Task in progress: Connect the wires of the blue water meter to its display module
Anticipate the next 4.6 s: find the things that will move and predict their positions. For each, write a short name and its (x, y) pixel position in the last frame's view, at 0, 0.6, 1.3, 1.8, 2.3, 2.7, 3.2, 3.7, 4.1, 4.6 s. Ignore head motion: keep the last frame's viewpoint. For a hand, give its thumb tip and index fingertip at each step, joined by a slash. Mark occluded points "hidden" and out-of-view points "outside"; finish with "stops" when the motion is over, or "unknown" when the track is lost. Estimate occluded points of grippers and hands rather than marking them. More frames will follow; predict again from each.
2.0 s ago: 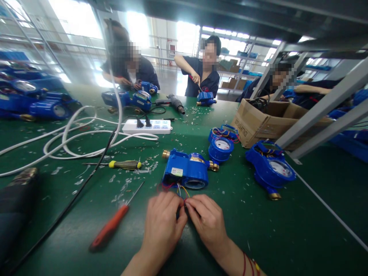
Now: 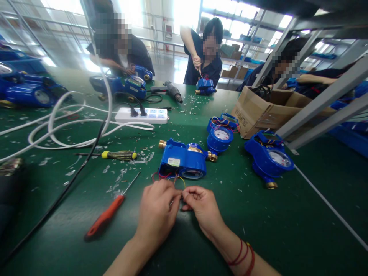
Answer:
left hand: (178, 195)/(181, 197) (178, 195)/(181, 197) (177, 194)/(181, 195) (179, 196)/(182, 197) (175, 193)/(176, 193) (175, 193)/(177, 192) (172, 192)/(171, 185) (177, 201)/(177, 194) (174, 199)/(177, 197) (174, 196)/(174, 200)
right hand: (182, 193)/(182, 194) (183, 193)/(184, 195) (182, 193)/(183, 194) (184, 196)/(183, 197) (190, 194)/(187, 195) (185, 193)/(186, 188) (181, 191)/(180, 192) (184, 187)/(183, 189) (180, 191)/(181, 191) (180, 190)/(181, 192)

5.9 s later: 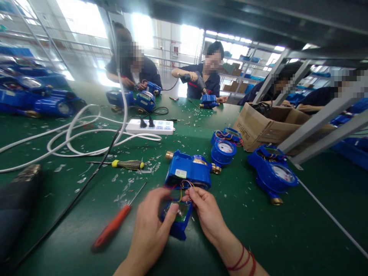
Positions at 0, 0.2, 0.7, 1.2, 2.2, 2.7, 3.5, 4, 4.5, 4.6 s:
left hand: (173, 204)/(172, 195) (167, 198)/(170, 197) (173, 203)/(175, 209) (171, 204)/(173, 204) (177, 200)/(178, 203) (178, 201)/(179, 204) (176, 201)/(177, 205) (172, 196)/(172, 194) (163, 192)/(161, 190) (166, 193)/(164, 191)
right hand: (190, 187)/(186, 194) (192, 187)/(185, 190) (190, 193)/(187, 184) (186, 193)/(185, 191) (182, 199)/(182, 192) (182, 200)/(180, 201) (182, 200)/(180, 201) (190, 190)/(190, 195) (194, 190)/(193, 195) (195, 189)/(194, 194)

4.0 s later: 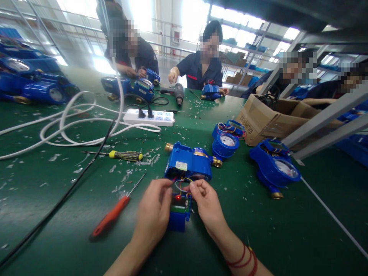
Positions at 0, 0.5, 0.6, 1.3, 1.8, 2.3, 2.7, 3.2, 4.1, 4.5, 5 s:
blue display module with LCD and wires: (179, 210) (175, 211) (175, 211) (179, 209) (184, 210) (189, 220) (192, 221) (193, 224) (197, 209) (196, 209) (193, 209)
blue water meter with white label: (189, 163) (189, 163) (189, 163) (189, 163) (189, 163) (190, 167) (192, 170) stops
left hand: (172, 189)/(172, 187) (163, 184)/(161, 183) (165, 186)/(163, 183) (165, 189)/(164, 182) (159, 182)/(160, 183) (175, 194)/(175, 207) (176, 196)/(172, 211) (175, 197)/(171, 211) (173, 199)/(175, 200) (174, 199)/(176, 200) (183, 201)/(175, 199)
right hand: (190, 183)/(190, 188) (195, 183)/(193, 188) (196, 182)/(194, 188) (176, 223)/(191, 187) (187, 214)/(205, 177) (193, 227)/(205, 181) (211, 204)/(211, 188) (216, 198)/(211, 204) (206, 225)/(217, 192) (206, 223)/(217, 193) (204, 226)/(212, 198)

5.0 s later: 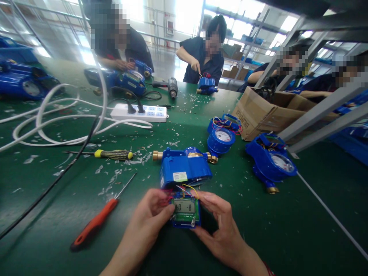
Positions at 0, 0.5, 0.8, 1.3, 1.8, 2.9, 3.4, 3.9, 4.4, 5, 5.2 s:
blue display module with LCD and wires: (186, 210) (184, 211) (184, 211) (182, 211) (181, 211) (180, 211) (180, 211) (184, 210) (193, 212) (199, 208) (200, 211)
left hand: (175, 202)/(167, 200) (175, 202)/(165, 203) (176, 202)/(164, 203) (176, 201)/(164, 200) (175, 202)/(163, 200) (176, 201)/(165, 199) (175, 200)/(165, 198) (171, 203)/(165, 198) (169, 202)/(168, 206) (153, 189)/(158, 200) (169, 203)/(172, 211)
right hand: (197, 227)/(206, 198) (196, 228)/(202, 199) (195, 228)/(201, 200) (193, 228)/(199, 200) (193, 228)/(197, 199) (191, 228)/(194, 199) (191, 228)/(193, 199) (191, 225)/(201, 189) (202, 230)/(199, 191) (209, 197)/(197, 188) (210, 199)/(199, 189)

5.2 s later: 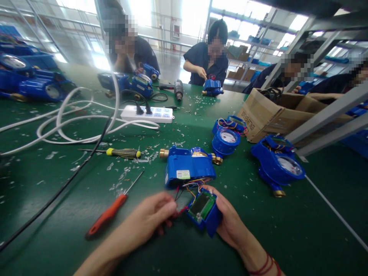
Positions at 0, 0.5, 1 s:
blue display module with LCD and wires: (204, 209) (196, 217) (192, 216)
left hand: (175, 199)/(177, 208) (162, 187)/(164, 190) (164, 198)/(165, 181)
right hand: (214, 198)/(203, 188) (202, 213)/(200, 194) (194, 229)/(197, 195)

